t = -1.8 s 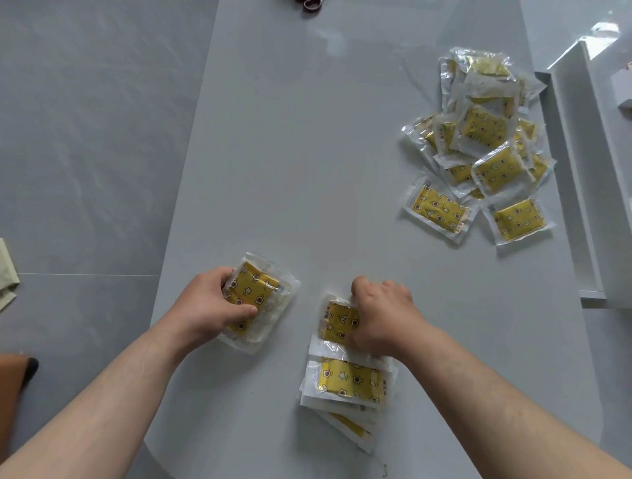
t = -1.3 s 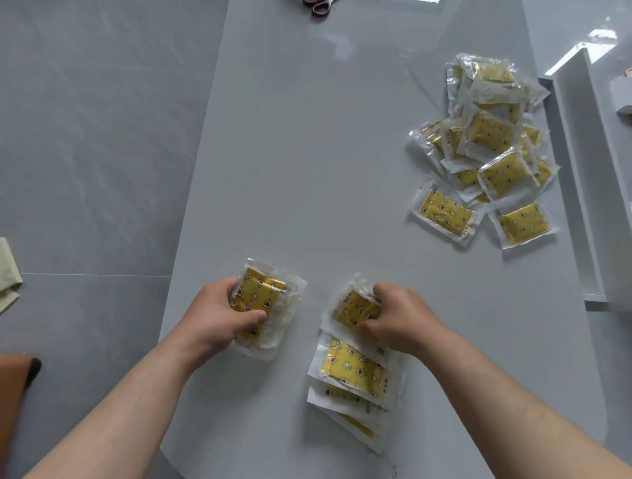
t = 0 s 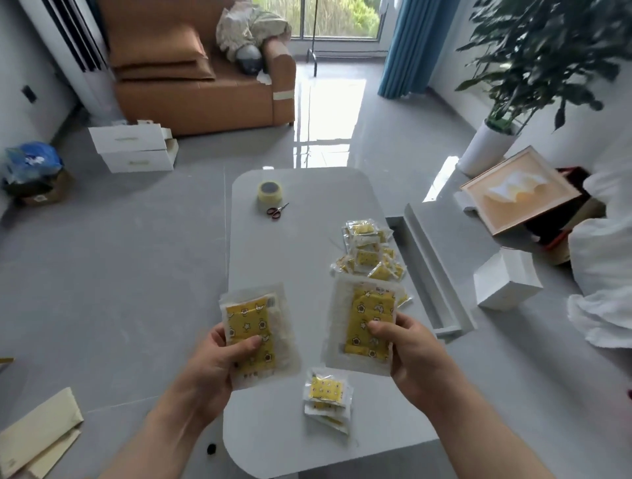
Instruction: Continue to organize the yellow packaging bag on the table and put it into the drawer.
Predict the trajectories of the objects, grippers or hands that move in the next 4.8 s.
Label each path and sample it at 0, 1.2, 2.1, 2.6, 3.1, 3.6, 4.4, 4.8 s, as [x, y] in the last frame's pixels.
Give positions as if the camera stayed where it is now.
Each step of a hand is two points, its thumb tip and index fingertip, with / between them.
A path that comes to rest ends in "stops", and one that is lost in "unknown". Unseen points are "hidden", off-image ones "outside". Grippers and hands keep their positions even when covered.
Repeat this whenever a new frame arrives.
bunch of yellow packets: [256, 334] outside outside outside outside [583, 103] [520, 123] [501, 145]
bunch of yellow packets: [366, 323] hidden outside outside outside [617, 108] [519, 100] [495, 108]
left hand: [264, 349]/[266, 330] outside outside outside outside [605, 100]/[576, 113] [526, 123]/[514, 123] [511, 140]/[490, 146]

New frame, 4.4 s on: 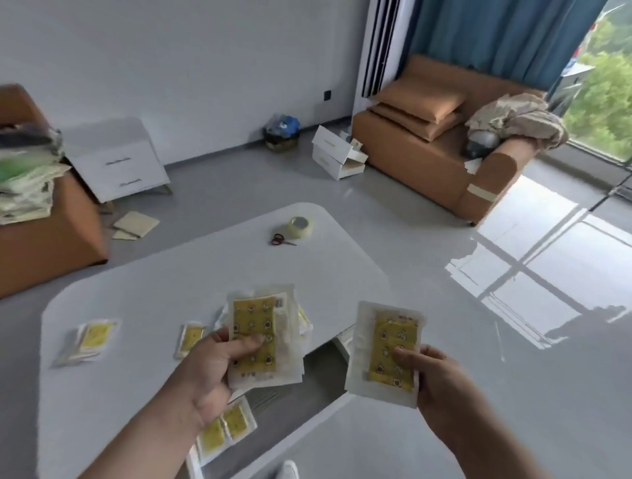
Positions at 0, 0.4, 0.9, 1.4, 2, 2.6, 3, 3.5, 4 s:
bunch of yellow packets: [261, 336] [224, 327] [251, 350] [247, 379] [240, 385] [253, 405] [260, 420] [257, 403] [260, 407]
bunch of yellow packets: [388, 353] [345, 317] [344, 315] [323, 349] [282, 367] [290, 380] [298, 397] [285, 389] [285, 390]
left hand: [264, 346]/[269, 331] [226, 333]/[231, 318] [261, 353]/[256, 340] [258, 381]/[249, 370] [242, 388]/[243, 377] [257, 411]/[258, 398] [265, 427]/[261, 416] [260, 405]/[246, 404] [263, 408]/[251, 392]
right hand: [392, 361]/[398, 357] [348, 323]/[351, 319] [348, 317]/[345, 316] [326, 353]/[323, 347] [284, 366]/[277, 365] [294, 378]/[284, 379] [304, 395]/[295, 398] [291, 387]/[288, 386] [290, 394]/[285, 379]

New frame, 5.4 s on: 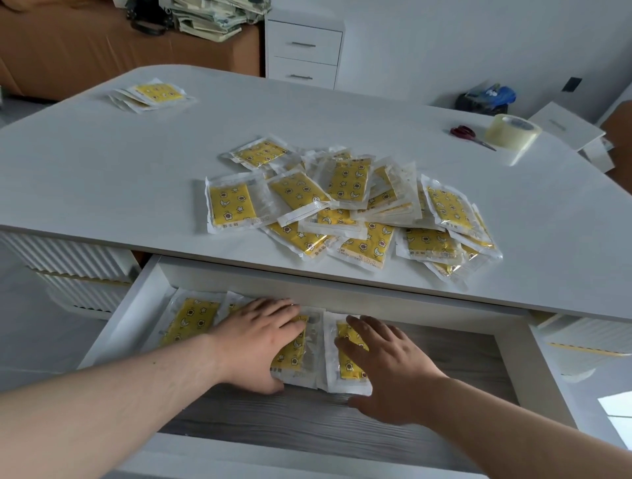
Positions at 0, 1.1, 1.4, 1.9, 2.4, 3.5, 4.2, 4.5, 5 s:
left hand: [294, 379]/[312, 308] [292, 375]/[291, 296] [289, 381]/[291, 298] [286, 378]/[316, 326] [322, 344]/[331, 320] [321, 269]/[318, 235] unknown
right hand: [345, 399]/[337, 337] [364, 346]/[366, 323] [372, 342]/[363, 320] [340, 391]/[332, 331] [461, 344]/[448, 340] [441, 265]/[423, 227] unknown

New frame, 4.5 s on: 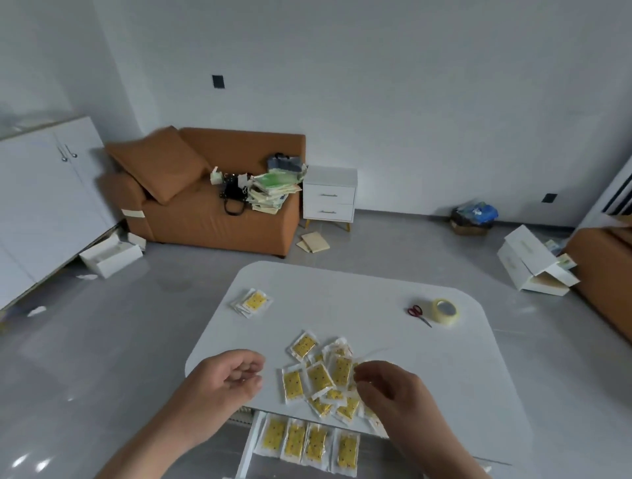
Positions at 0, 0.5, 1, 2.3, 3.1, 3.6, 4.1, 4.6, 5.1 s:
left hand: [263, 385]/[267, 364] [119, 384]/[129, 364] outside [74, 201]/[79, 197] [150, 183]/[154, 182] [213, 195]/[216, 195] [244, 244]/[247, 243] [251, 278]/[251, 279] [253, 297]/[245, 296]
right hand: [361, 390]/[351, 380] [261, 371]/[249, 364] [124, 340]/[113, 332] [134, 218]/[128, 212] [173, 213]/[173, 208] [227, 222]/[231, 220] [248, 266]/[252, 268] [253, 296]/[263, 307] [255, 303]/[265, 313]

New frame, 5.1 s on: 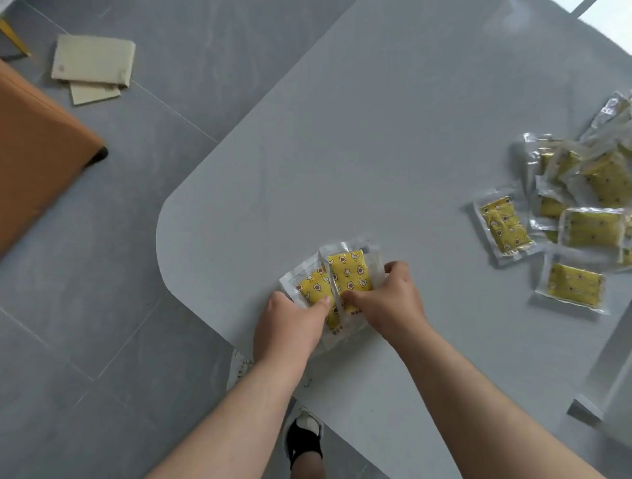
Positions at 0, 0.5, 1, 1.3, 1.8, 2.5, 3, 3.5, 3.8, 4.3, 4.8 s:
bunch of yellow packets: [352, 277] [406, 288] [383, 299] [341, 298] [335, 304] [394, 315] [422, 324] [432, 320] [469, 298] hidden hidden
bunch of yellow packets: [316, 294] [321, 296] [299, 291] [259, 301] [244, 318] [293, 316] [326, 316] [331, 303] [337, 264] [337, 208] hidden
left hand: [328, 293]/[304, 311] [327, 295]/[312, 294] [297, 288]/[285, 293] [255, 300]/[250, 299] [241, 318]/[234, 312] [291, 316]/[283, 307] [323, 314]/[315, 312] [337, 300]/[324, 275] [349, 268]/[335, 244] unknown
right hand: [342, 291]/[378, 274] [402, 293]/[405, 284] [381, 304]/[382, 294] [341, 302]/[346, 298] [339, 306]/[339, 305] [395, 328]/[388, 311] [420, 335]/[412, 317] [434, 331]/[425, 307] [479, 311]/[464, 285] unknown

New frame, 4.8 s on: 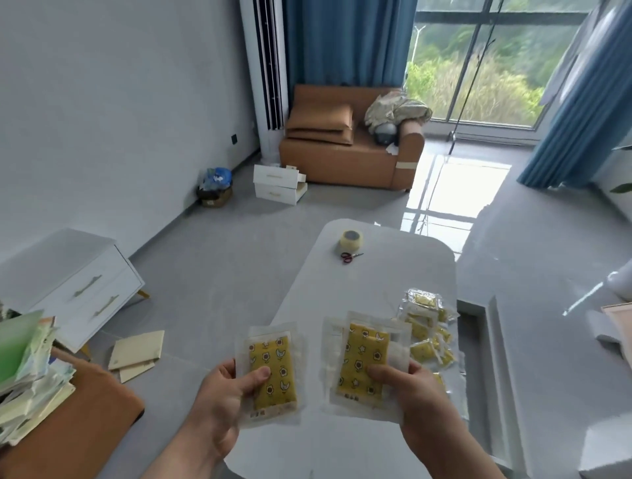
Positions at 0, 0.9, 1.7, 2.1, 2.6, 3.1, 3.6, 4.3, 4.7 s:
bunch of yellow packets: [364, 366] outside hidden hidden outside outside outside outside [620, 197]
bunch of yellow packets: [271, 373] outside hidden hidden outside outside outside [619, 223] [569, 222]
left hand: [269, 377]/[273, 367] outside unknown
right hand: [366, 379]/[362, 364] outside unknown

